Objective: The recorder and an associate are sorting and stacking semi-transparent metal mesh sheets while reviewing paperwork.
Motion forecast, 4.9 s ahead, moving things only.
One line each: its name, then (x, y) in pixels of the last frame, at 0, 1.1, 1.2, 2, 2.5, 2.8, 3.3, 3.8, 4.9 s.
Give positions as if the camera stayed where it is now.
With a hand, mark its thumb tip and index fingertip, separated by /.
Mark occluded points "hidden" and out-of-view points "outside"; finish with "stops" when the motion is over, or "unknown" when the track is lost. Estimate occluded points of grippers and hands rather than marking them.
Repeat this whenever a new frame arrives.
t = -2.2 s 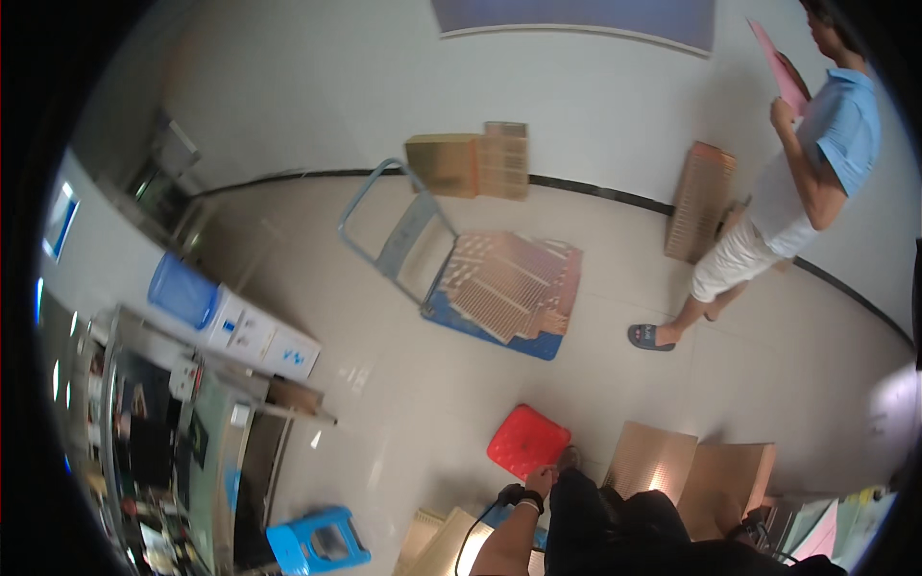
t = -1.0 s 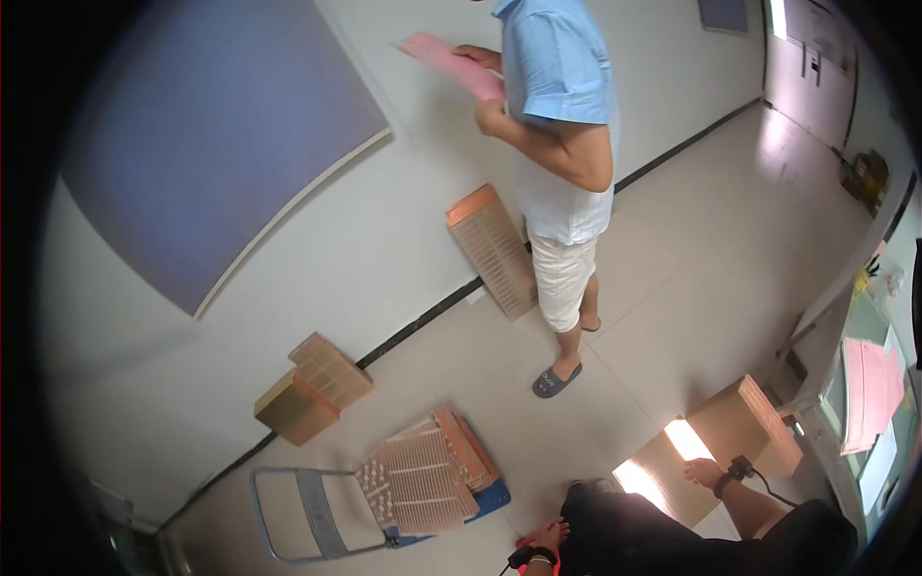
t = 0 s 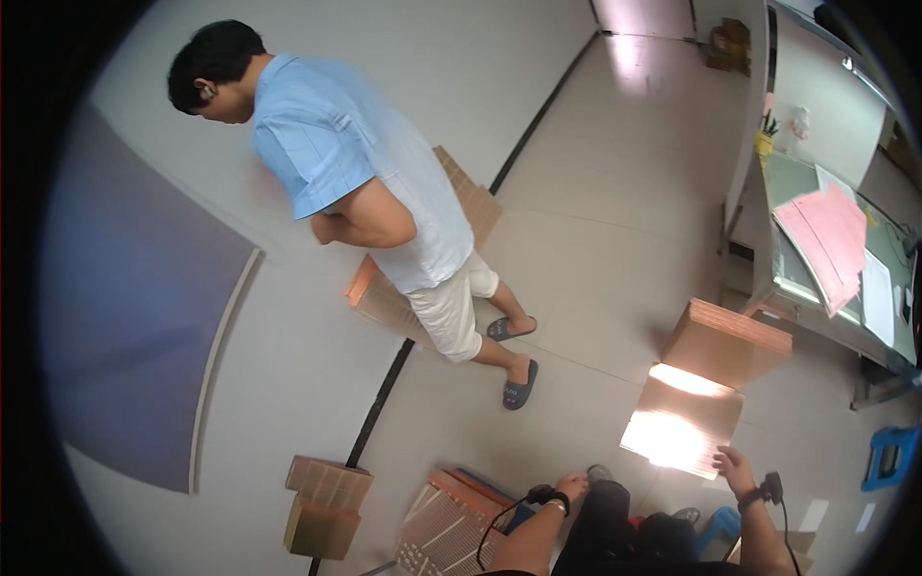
left hand: (582, 478)/(587, 476) (617, 497)/(621, 491) (615, 497)/(620, 492) (625, 489)/(630, 484) (600, 512)/(607, 509) (618, 509)/(624, 506) (657, 513)/(663, 508) (677, 476)/(681, 475) (674, 491)/(678, 487)
right hand: (723, 459)/(719, 453) (758, 477)/(753, 471) (757, 480)/(752, 474) (764, 481)/(758, 479) (758, 483)/(752, 479) (762, 493)/(756, 491) (778, 506)/(773, 502) (795, 468)/(789, 463) (794, 455)/(787, 454)

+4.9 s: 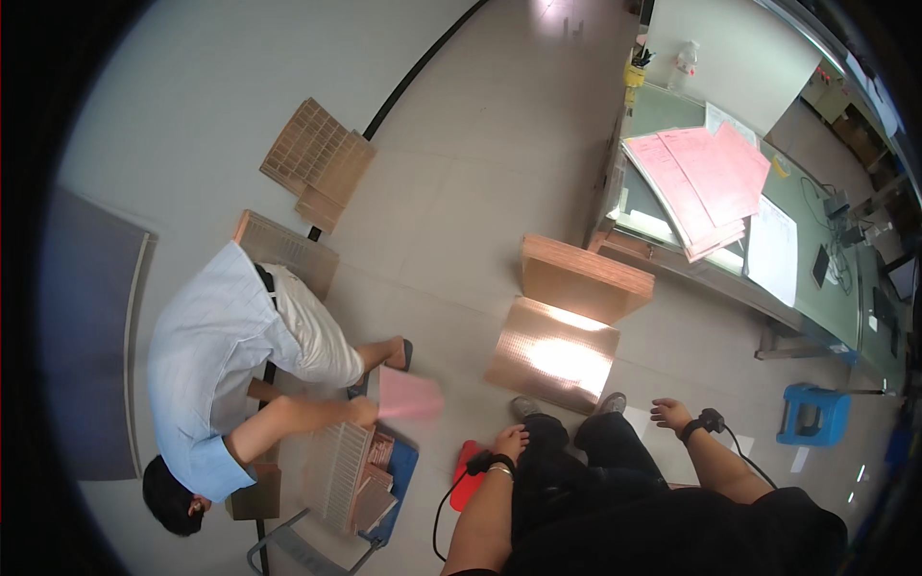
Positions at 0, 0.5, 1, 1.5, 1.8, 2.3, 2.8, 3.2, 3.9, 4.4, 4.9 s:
left hand: (517, 431)/(524, 427) (536, 424)/(542, 420) (522, 431)/(529, 426) (539, 425)/(545, 419) (539, 434)/(545, 428) (526, 453)/(531, 447) (443, 420)/(447, 414) (441, 384)/(448, 381) (415, 199)/(420, 197) (382, 141)/(387, 139) (392, 143)/(394, 143)
right hand: (660, 406)/(653, 403) (675, 404)/(668, 401) (670, 391)/(663, 388) (677, 388)/(669, 384) (676, 372)/(668, 369) (651, 375)/(647, 374) (573, 354)/(570, 351) (548, 292)/(543, 292) (496, 124)/(492, 128) (489, 94)/(490, 99) (382, 65)/(382, 69)

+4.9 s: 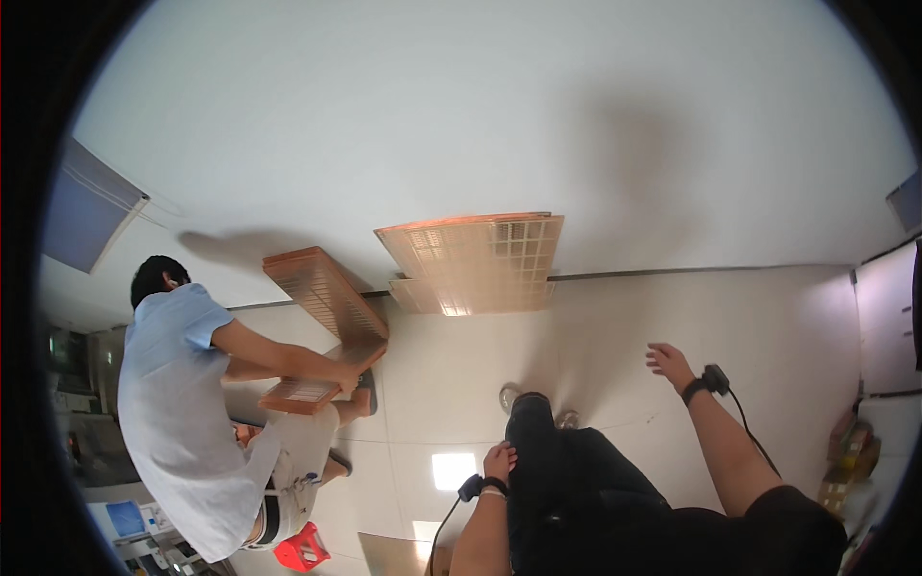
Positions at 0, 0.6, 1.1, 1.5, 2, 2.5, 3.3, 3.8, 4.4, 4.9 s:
large copper grid panel: (474, 262) (480, 257) (483, 340) (483, 379) (486, 380) (482, 378) (488, 378) (488, 374) (490, 386) (488, 386)
left hand: (505, 449)/(509, 442) (500, 384)/(499, 380) (519, 341)/(507, 346) (518, 404)/(509, 407) (536, 400)/(533, 403) stops
right hand: (655, 353)/(649, 348) (567, 234)/(566, 225) (579, 331)/(568, 327) (549, 288)/(547, 283) (537, 283)/(541, 276) (525, 310)/(523, 305) (539, 304)/(530, 299) (532, 307)/(523, 302) (517, 298)/(511, 286) (519, 298)/(511, 288)

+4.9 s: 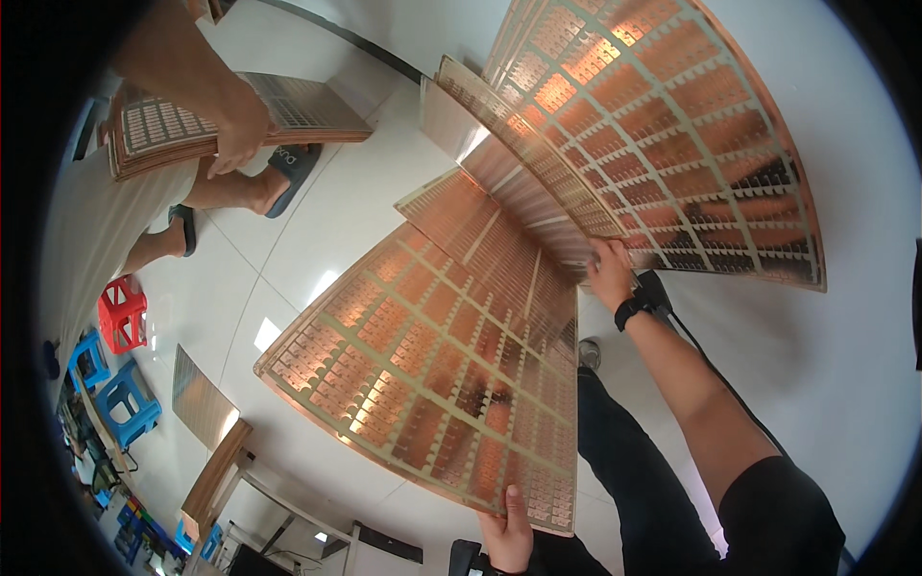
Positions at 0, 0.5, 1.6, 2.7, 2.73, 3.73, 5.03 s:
large copper grid panel: (444, 367) (443, 370) (450, 352) (444, 341) (447, 347) (484, 339) (453, 372)
translucent slotted mesh sheet: hidden hidden hidden hidden hidden (598, 256) (582, 213)
left hand: (511, 491)/(489, 475) (503, 495)/(497, 483) (502, 496)/(479, 483) (536, 495)/(527, 482) (536, 494)/(530, 483) (546, 482)/(524, 461) (538, 485)/(508, 467)
right hand: (592, 262)/(596, 238) (543, 302)/(533, 284) (560, 287)/(560, 256) (479, 129)/(481, 109) (482, 135)/(483, 111) (682, 341)/(683, 341) (616, 92)/(603, 61)

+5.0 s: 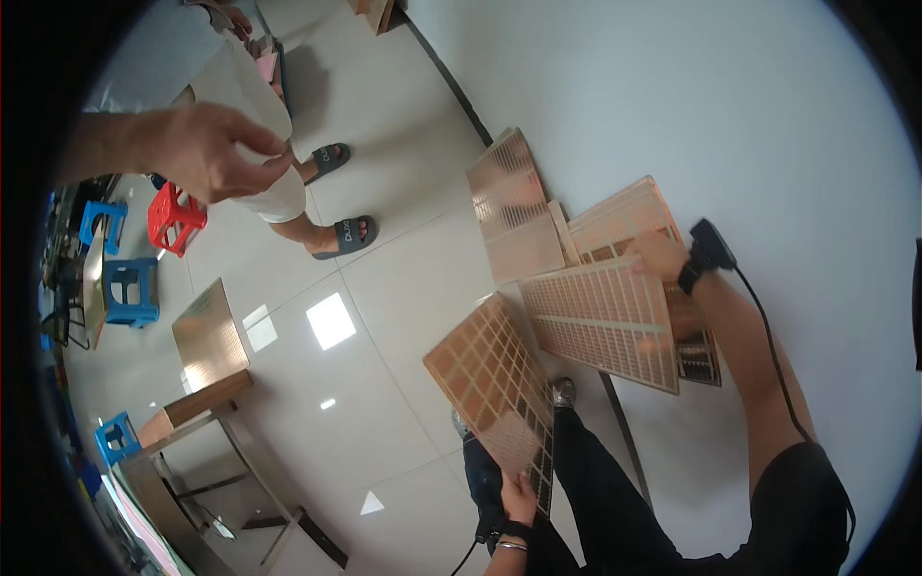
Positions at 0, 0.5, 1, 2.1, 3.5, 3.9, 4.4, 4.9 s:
large copper grid panel: (497, 386) (509, 380) (508, 387) (533, 378) (533, 371) (525, 377) (527, 324) hidden
translucent slotted mesh sheet: (602, 317) (615, 252) (574, 188) (221, 68) stops
fine-patterned gold mesh sheet: (562, 235) (562, 235) (562, 235) (575, 294) (620, 308) (660, 290) (664, 253) (639, 250)
left hand: (524, 473)/(508, 457) (541, 458)/(526, 443) (547, 449)/(528, 437) (544, 461)/(522, 445) (564, 460)/(543, 441) (559, 455)/(543, 429) (596, 416)/(580, 392) (568, 398)/(564, 378)
right hand: (631, 272)/(632, 254) (659, 172)/(647, 165) (673, 94)/(665, 108) (612, 366)/(607, 358) (682, 341)/(681, 342) (775, 368)/(764, 366) (804, 392)/(790, 375) (799, 382)/(784, 363)

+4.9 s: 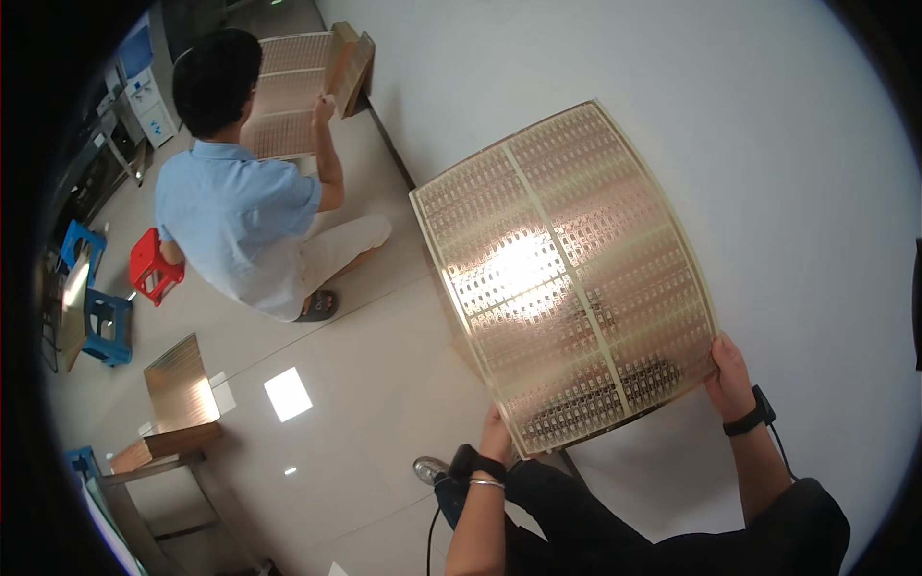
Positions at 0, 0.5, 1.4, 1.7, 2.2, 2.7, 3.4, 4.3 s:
fine-patterned gold mesh sheet: (568, 281) (523, 262) (517, 345) (518, 397) (507, 405) (549, 356) (553, 308) (485, 392)
left hand: (520, 407)/(515, 394) (472, 411)/(461, 386) (468, 440)/(456, 424) (471, 468)/(460, 456) (479, 474)/(472, 465) (484, 478)/(470, 469) (463, 495)/(455, 488) (405, 404)/(425, 411)
right hand: (719, 337)/(702, 328) (708, 321)/(688, 315) (652, 344)/(637, 348) (640, 343)/(618, 353) (579, 411)/(561, 408) (582, 370)/(569, 368) (571, 314)/(563, 311) (575, 381)/(551, 370)

